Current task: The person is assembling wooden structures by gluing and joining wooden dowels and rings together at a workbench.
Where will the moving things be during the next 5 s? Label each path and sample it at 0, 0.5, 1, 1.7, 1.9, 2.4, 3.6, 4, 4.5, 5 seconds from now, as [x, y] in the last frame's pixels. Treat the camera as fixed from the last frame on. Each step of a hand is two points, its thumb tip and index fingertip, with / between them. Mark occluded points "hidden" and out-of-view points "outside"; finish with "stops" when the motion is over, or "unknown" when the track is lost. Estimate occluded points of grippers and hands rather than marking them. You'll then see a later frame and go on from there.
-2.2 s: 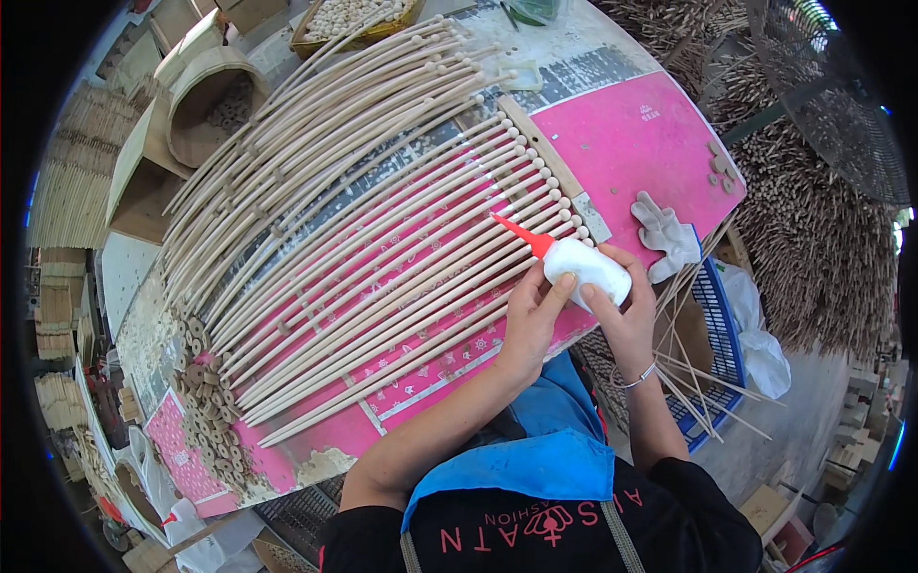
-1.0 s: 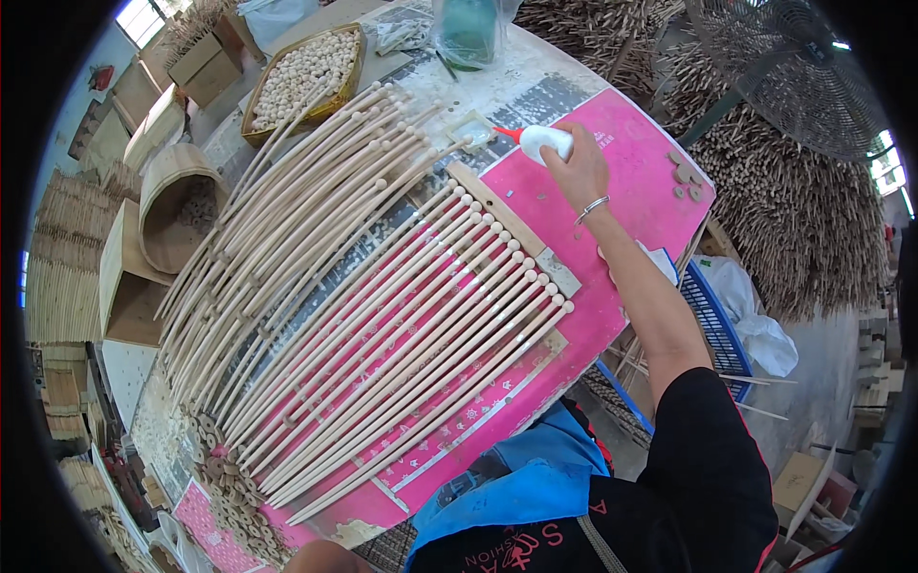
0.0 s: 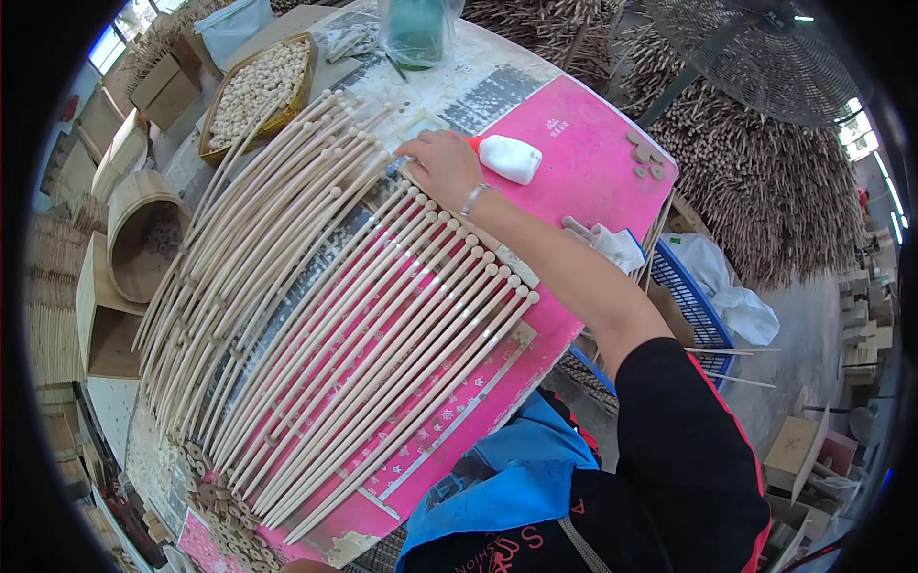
handful of small wooden rings: hidden hidden hidden hidden hidden hidden [173, 227] [179, 236] [154, 382] [293, 558]
left hand: [219, 464]/[227, 458] [211, 518]/[205, 504] unknown
right hand: [416, 162]/[408, 157] [382, 160]/[376, 161] [441, 281]/[429, 271] [438, 423]/[424, 420] [435, 426]/[422, 424] [431, 428]/[416, 426] [416, 392]/[410, 382] [432, 396]/[421, 388] [439, 398]/[429, 393] [434, 407]/[419, 405]

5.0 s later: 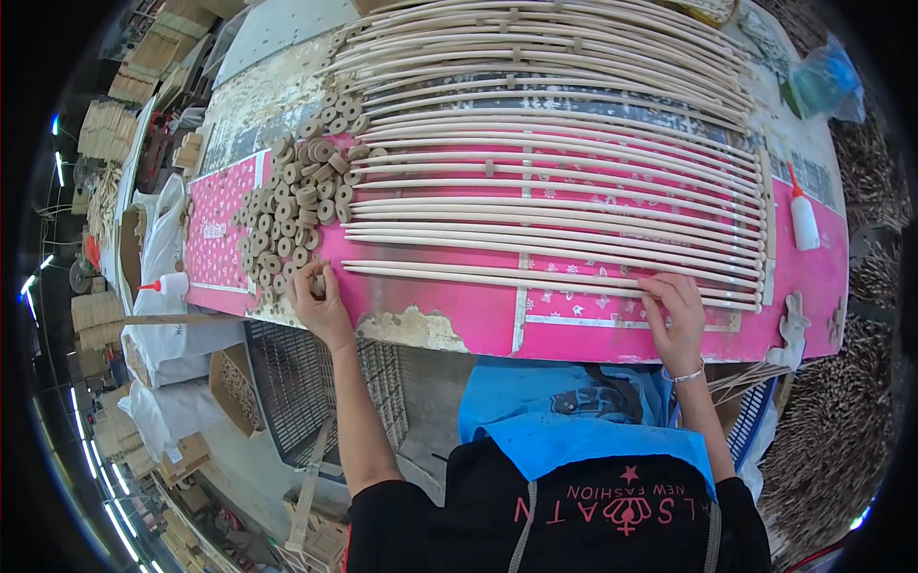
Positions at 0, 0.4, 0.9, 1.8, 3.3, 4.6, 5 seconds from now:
ball-tipped wooden dowel: [556, 285] [556, 285] [566, 285] [545, 269] [583, 270] [574, 269] [595, 262]
handful of small wooden rings: [317, 285] [320, 275] [310, 265] hidden hidden hidden hidden
small brown wooden ring: hidden hidden hidden [310, 237] [332, 234] hidden hidden
left hand: [328, 267]/[320, 265] [338, 274]/[317, 259] [322, 269]/[306, 248] [316, 240]/[308, 225] [332, 249]/[324, 228] [370, 240]/[369, 204] [586, 276]/[612, 236]
right hand: [650, 298]/[647, 284] [644, 300]/[645, 286] [644, 298]/[647, 290] [652, 293]/[648, 282] [645, 292]/[644, 277] [666, 298]/[667, 286] [624, 279]/[633, 269]

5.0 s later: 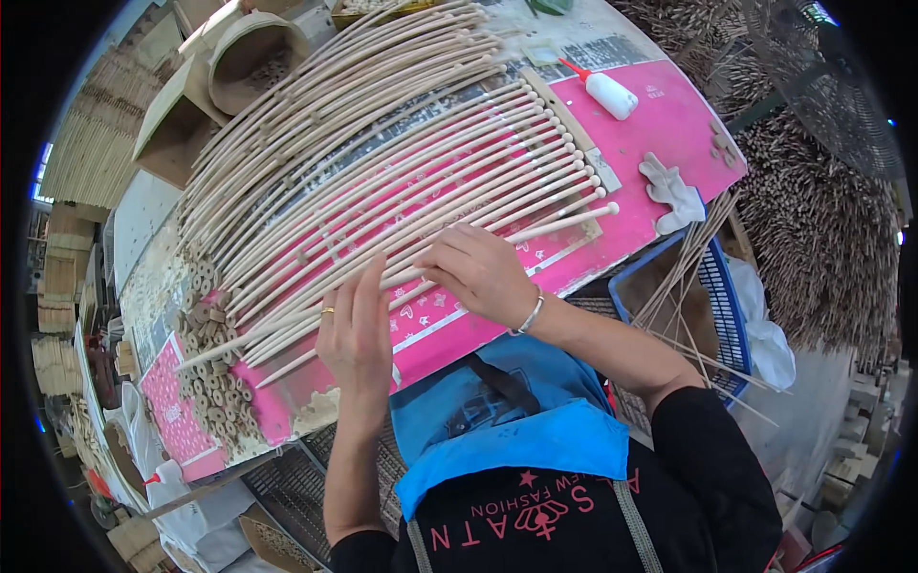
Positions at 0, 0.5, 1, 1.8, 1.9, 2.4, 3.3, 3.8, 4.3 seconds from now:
ball-tipped wooden dowel: [394, 279] [489, 263] [477, 321] [472, 336] [473, 335] [475, 319] [553, 218] [553, 218] [461, 313]
small brown wooden ring: hidden [444, 312] [509, 284] [544, 278] [545, 279] [565, 267] [579, 232] stops
left hand: [391, 295]/[377, 253] [431, 337]/[435, 326] [413, 389]/[412, 379] [379, 407]/[381, 399] [379, 405]/[382, 397] [393, 373]/[394, 363] [379, 415]/[343, 342] outside [455, 332]/[459, 299]
right hand: [426, 275]/[427, 262] [511, 309]/[510, 283] [506, 290]/[492, 277] [542, 286]/[527, 271] [544, 285]/[529, 272] [566, 267]/[550, 265] [796, 274]/[778, 222] [806, 254]/[788, 213] [606, 263]/[597, 259]

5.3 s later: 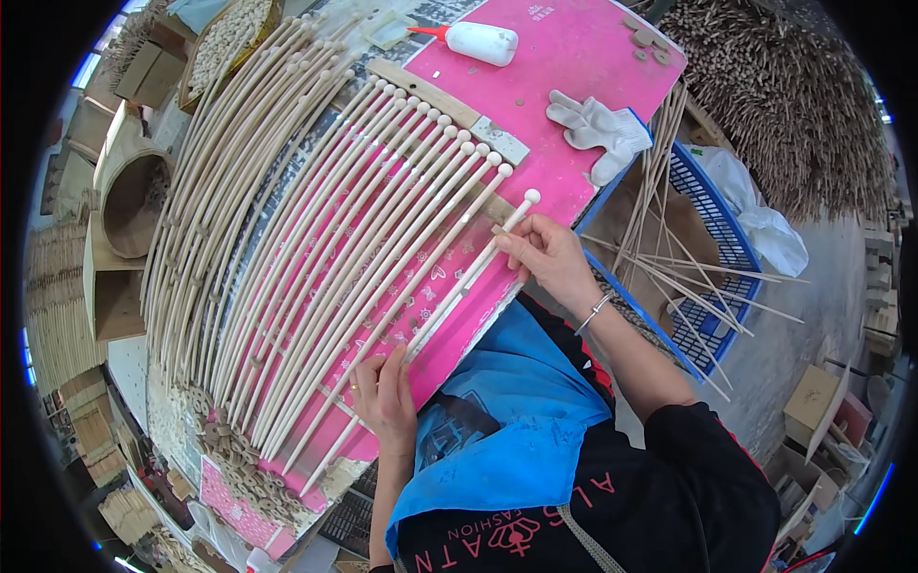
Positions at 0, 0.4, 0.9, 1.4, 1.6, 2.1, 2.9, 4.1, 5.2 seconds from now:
ball-tipped wooden dowel: [390, 314] [390, 314] [401, 344] [376, 337] [373, 341] [385, 355] [378, 359] [407, 350] [419, 357]
small brown wooden ring: [501, 233] [487, 216] stops
small brown wooden ring: hidden hidden hidden [289, 495] [294, 489] [284, 478] [279, 469] [416, 344] [489, 269]
left hand: [405, 363]/[398, 347] [387, 350]/[379, 332] [388, 372]/[381, 344] [297, 494]/[285, 496] [301, 488]/[288, 490] [290, 479]/[281, 476] [283, 473]/[273, 469] [411, 363]/[388, 322] [412, 377]/[405, 356]
right hand: [500, 242]/[508, 248] [516, 239]/[517, 241] [475, 273]/[457, 261] [481, 209]/[470, 230] [472, 221]/[460, 241] [462, 244]/[455, 263] [451, 261]/[446, 278] [420, 320]/[406, 325] [494, 272]/[474, 268]

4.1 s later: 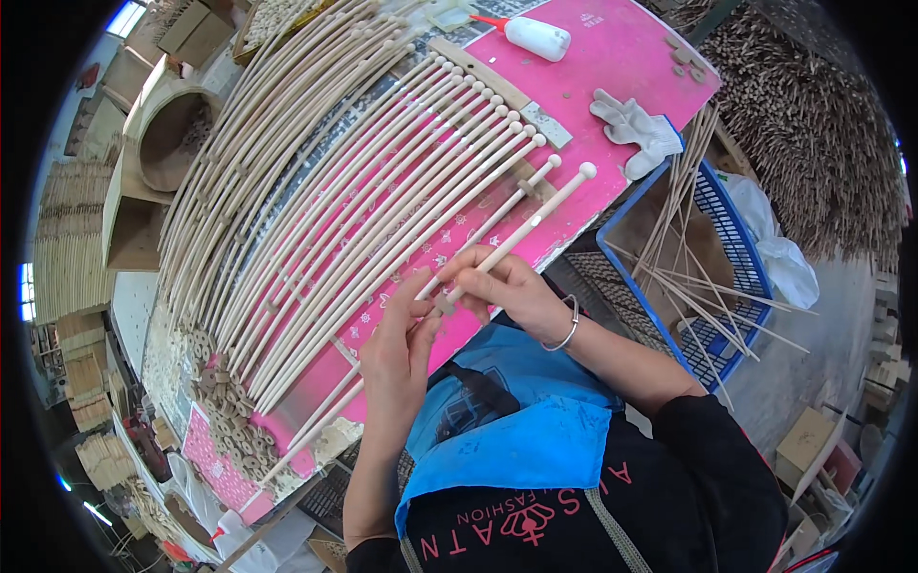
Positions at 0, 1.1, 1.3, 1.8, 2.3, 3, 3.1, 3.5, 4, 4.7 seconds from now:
ball-tipped wooden dowel: [427, 318] [435, 331] [439, 329] [451, 311] [448, 308] [443, 327] stops
ball-tipped wooden dowel: [393, 266] [393, 266] [393, 266] [393, 266] [393, 266] [393, 266] [398, 275] [398, 274] [386, 295] [387, 297]
small brown wooden ring: [445, 304] [530, 240] [534, 234] [549, 211] [542, 201] stops
left hand: [436, 321]/[421, 276] [433, 340]/[429, 317] [441, 333]/[440, 312] [461, 311]/[463, 291] [461, 298]/[461, 277] [283, 472]/[276, 468] [288, 466]/[279, 464] [282, 432]/[270, 434] [264, 446]/[262, 436] [255, 452]/[255, 436]
right hand: [454, 278]/[438, 284] [530, 245]/[510, 242] [535, 241]/[521, 244] [548, 231]/[558, 229] [554, 229]/[561, 217] [457, 223]/[444, 214] [459, 221]/[445, 213] [452, 218]/[443, 213] [440, 230]/[429, 226] [453, 222]/[442, 218]

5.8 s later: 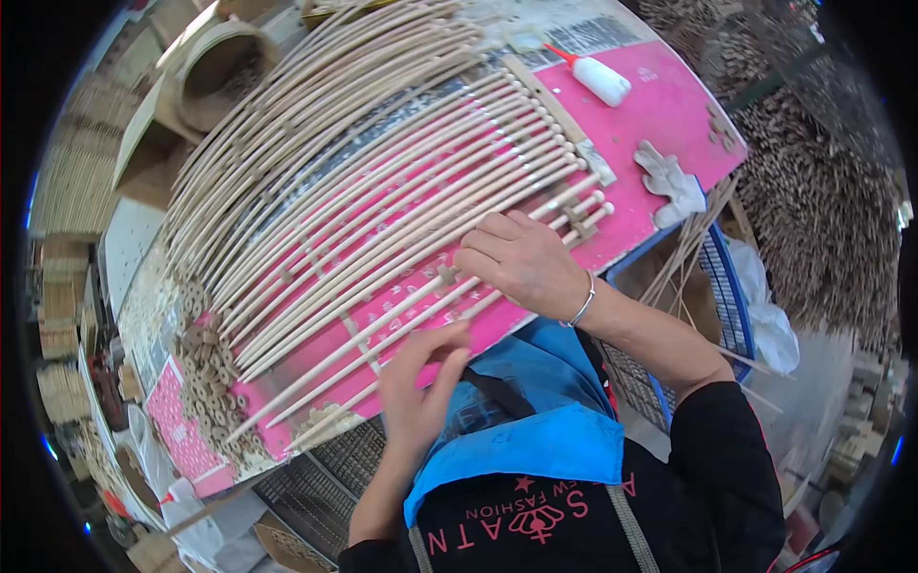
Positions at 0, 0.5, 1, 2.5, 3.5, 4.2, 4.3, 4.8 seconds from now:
ball-tipped wooden dowel: [416, 297] [467, 302] [454, 313] [464, 309] [465, 286] stops
small brown wooden ring: [446, 275] [473, 304] [525, 251] [550, 252] [569, 216] stops
left hand: [465, 345]/[455, 309] [444, 336]/[449, 311] [416, 366]/[419, 341] [410, 350]/[416, 324] [432, 297]/[433, 268] [432, 350]/[443, 331] [433, 356]/[445, 336] [395, 343]/[397, 323]
right hand: [476, 279]/[464, 265] [492, 319]/[483, 284] [530, 257]/[511, 239] [554, 252]/[540, 249] [609, 281]/[596, 283] [661, 402]/[651, 443] [688, 380]/[671, 391] [878, 181]/[876, 168]

